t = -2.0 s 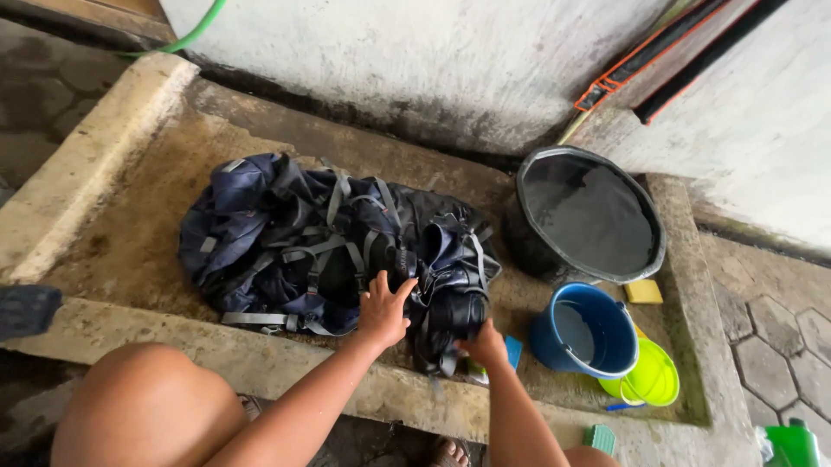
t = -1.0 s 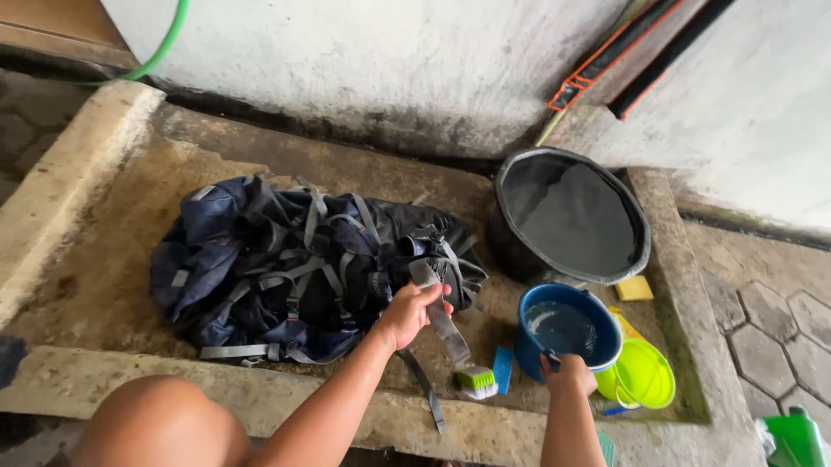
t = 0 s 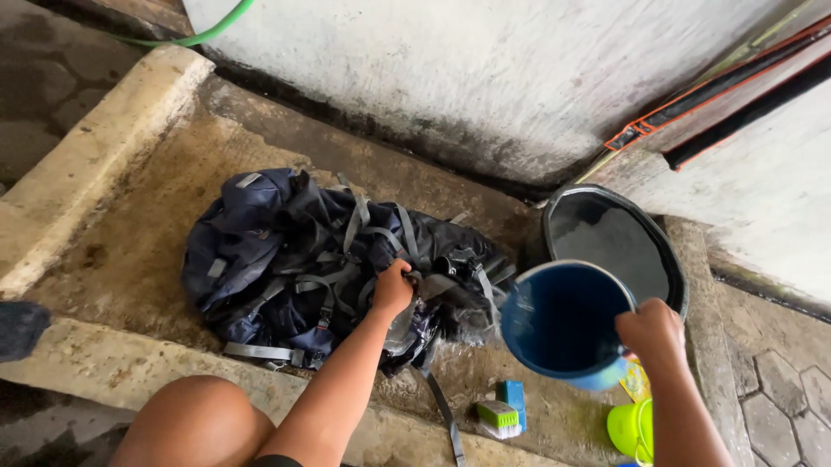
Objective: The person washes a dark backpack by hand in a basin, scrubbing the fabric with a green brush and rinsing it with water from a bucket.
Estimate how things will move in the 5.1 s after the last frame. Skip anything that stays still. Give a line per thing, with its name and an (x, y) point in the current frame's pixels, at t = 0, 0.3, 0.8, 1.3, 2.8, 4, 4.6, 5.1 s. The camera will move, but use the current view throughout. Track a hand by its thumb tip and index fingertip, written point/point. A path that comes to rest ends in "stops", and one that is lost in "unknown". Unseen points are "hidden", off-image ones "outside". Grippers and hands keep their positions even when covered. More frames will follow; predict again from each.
dark navy backpack: (340, 270) (356, 270) (335, 285) (333, 287) (335, 275) (377, 283) (388, 285) (437, 313)
blue plastic bucket: (569, 324) (566, 338) (546, 272) (538, 319) (626, 255) (609, 389) stops
left hand: (404, 278)/(405, 269) (397, 279)/(380, 272) (382, 314)/(357, 280) (261, 286)/(231, 279) (382, 316)/(375, 288) (472, 415)/(460, 348) (430, 406)/(453, 380) (427, 411)/(453, 371)
right hand: (630, 326)/(628, 333) (614, 318)/(618, 319) (610, 273)/(615, 272) (535, 281)/(543, 268) (647, 281)/(654, 282) (626, 433)/(614, 440) outside outside

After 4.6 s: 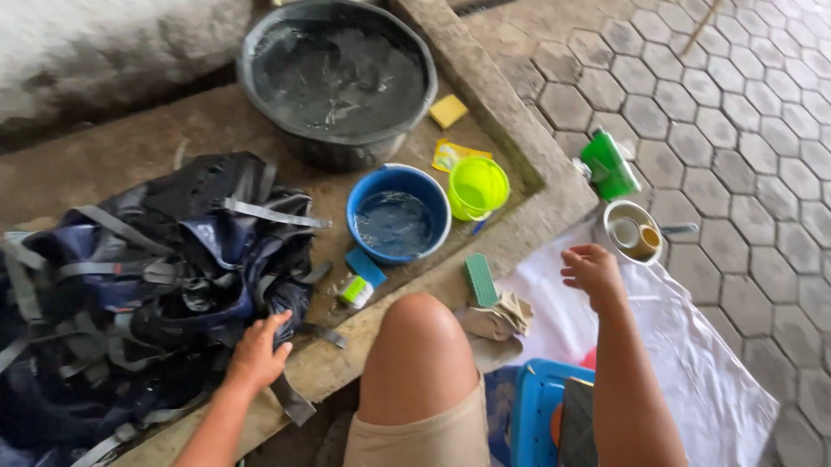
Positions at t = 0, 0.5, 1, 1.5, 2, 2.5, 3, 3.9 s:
dark navy backpack: (110, 318) (207, 284) (241, 266) (238, 267) (240, 267) (44, 377) stops
blue detergent packet: hidden hidden hidden hidden outside (639, 329) (532, 271) (507, 262)
left hand: (285, 352)/(287, 316) (289, 356)/(288, 306) (284, 340)/(282, 296) (288, 346)/(285, 298) (289, 320)/(281, 296) (469, 240)/(469, 227) (512, 269)/(503, 255) (489, 265)/(486, 260)
right hand: (565, 256)/(567, 258) (514, 305)/(517, 294) (698, 445)/(700, 443) outside/(584, 456) outside (694, 352)/(687, 333) (571, 250)/(566, 238) (533, 256)/(524, 241)

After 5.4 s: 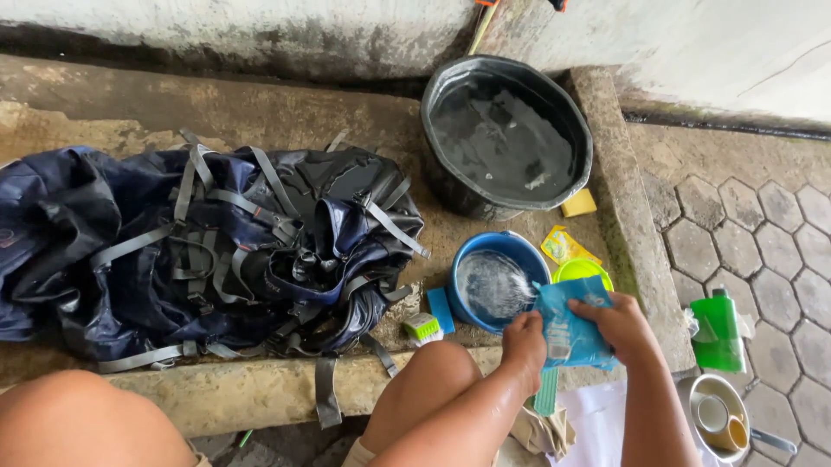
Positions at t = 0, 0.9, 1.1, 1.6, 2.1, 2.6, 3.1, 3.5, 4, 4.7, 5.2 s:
dark navy backpack: (188, 253) (188, 253) (188, 253) (188, 253) (188, 253) (188, 253) (188, 253) (188, 253) (188, 253) (209, 254) (191, 249)
blue detergent packet: (574, 322) (564, 333) (568, 331) (567, 338) (592, 351) (651, 410) (586, 392) stops
lime green scrub brush: (422, 328) (422, 328) (422, 328) (422, 328) (422, 328) (422, 328) (422, 328) (422, 328) (422, 328) (430, 335) (449, 285)
left hand: (533, 315)/(549, 321) (526, 311)/(530, 311) (520, 310)/(528, 310) (520, 318)/(531, 321) (543, 319)/(543, 312) (485, 278)/(491, 266) (291, 327)/(273, 324) (287, 331)/(270, 340) (288, 331)/(272, 338) (349, 250)/(333, 247) (317, 256)/(322, 259)
right hand: (576, 307)/(582, 310) (560, 312)/(570, 320) (570, 314)/(579, 312) (570, 308)/(579, 309) (597, 354)/(606, 347) (647, 402)/(664, 420) (599, 347)/(608, 350) (467, 302)/(469, 306) (472, 297)/(466, 293) (424, 323)/(436, 316) (442, 276)/(449, 276)

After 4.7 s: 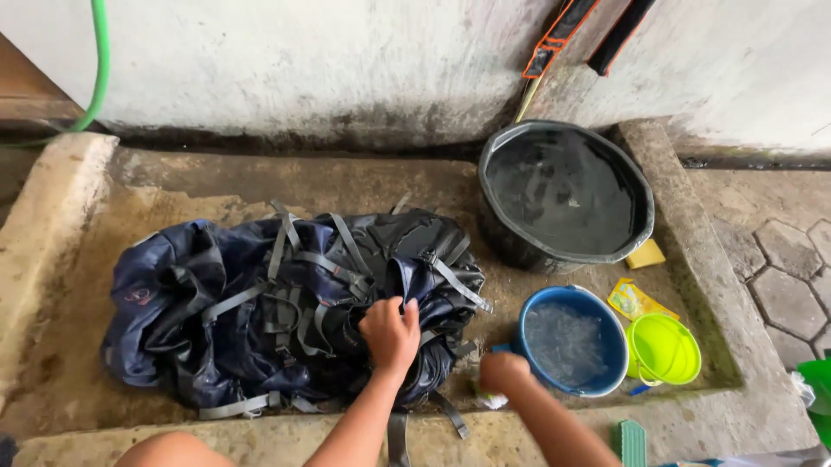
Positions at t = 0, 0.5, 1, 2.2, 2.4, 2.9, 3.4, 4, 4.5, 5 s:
dark navy backpack: (288, 311) (273, 307) (267, 313) (270, 308) (265, 305) (268, 312) (268, 312) (267, 308) (270, 313) (274, 313)
lime green scrub brush: (490, 393) (507, 342) (531, 330) (365, 327) (436, 313) (442, 343) (455, 329) (437, 289) (470, 280) (537, 341)
left hand: (411, 307)/(397, 304) (382, 314)/(385, 316) (363, 346)/(369, 335) (346, 343)/(348, 345) (349, 348)/(351, 341) (353, 339)/(355, 338) (372, 365)/(368, 339) (381, 400)/(382, 389) (400, 389)/(402, 381) (387, 313)/(390, 305)
right hand: (483, 380)/(494, 373) (500, 333)/(506, 332) (538, 322)/(534, 326) (364, 334)/(372, 316) (422, 321)/(430, 298) (425, 341)/(446, 326) (447, 327)/(463, 315) (428, 302)/(438, 276) (472, 289)/(475, 267) (532, 334)/(536, 332)

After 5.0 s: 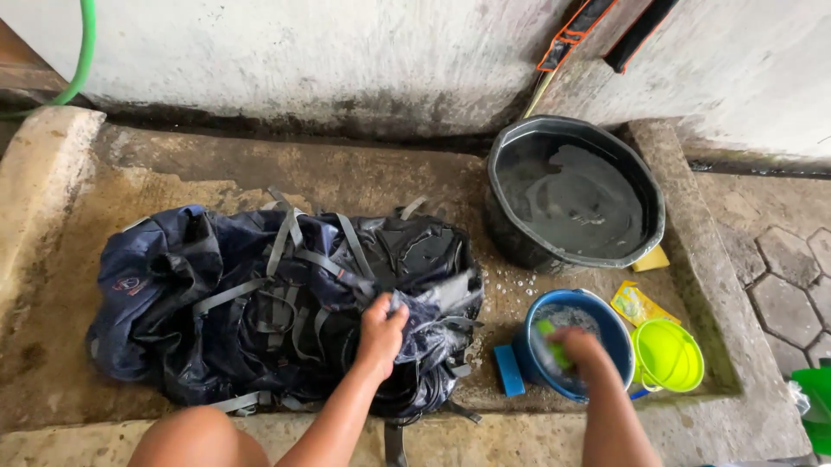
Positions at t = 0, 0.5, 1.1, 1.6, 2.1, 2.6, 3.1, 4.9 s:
lime green scrub brush: (552, 342) (385, 327) (413, 271) (431, 283) (442, 289) (466, 291) (436, 330) (387, 348)
left hand: (402, 312)/(404, 304) (343, 345)/(337, 333) (347, 344)/(345, 345) (349, 345)/(346, 348) (349, 344)/(347, 346) (352, 342)/(349, 343) (355, 344)/(352, 344) (378, 361)/(389, 333)
right hand: (548, 335)/(551, 333) (388, 339)/(382, 311) (402, 282)/(419, 288) (436, 305)/(435, 299) (442, 298)/(448, 307) (455, 304)/(467, 279) (429, 340)/(440, 316) (388, 359)/(395, 322)

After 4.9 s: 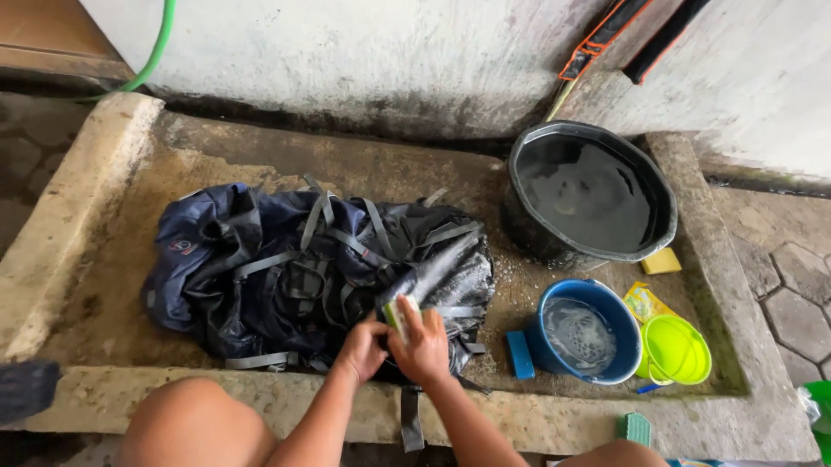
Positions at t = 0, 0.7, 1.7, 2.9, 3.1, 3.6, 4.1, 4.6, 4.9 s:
dark navy backpack: (318, 279) (314, 282) (311, 281) (302, 284) stops
lime green scrub brush: (399, 319) (403, 339) (581, 345) (437, 256) (390, 282) (401, 257) (421, 268) (432, 274) (422, 289)
left hand: (390, 332)/(401, 309) (385, 336)/(418, 341) (426, 297)/(417, 292) (385, 356)/(376, 290) (382, 355)/(372, 293) (385, 358)/(375, 295) stops
right hand: (399, 329)/(407, 296) (393, 344)/(397, 322) (567, 334)/(575, 329) (423, 272)/(435, 247) (396, 293)/(397, 272) (404, 269)/(407, 256) (421, 275)/(426, 277) (430, 285)/(445, 284) (415, 305)/(436, 289)

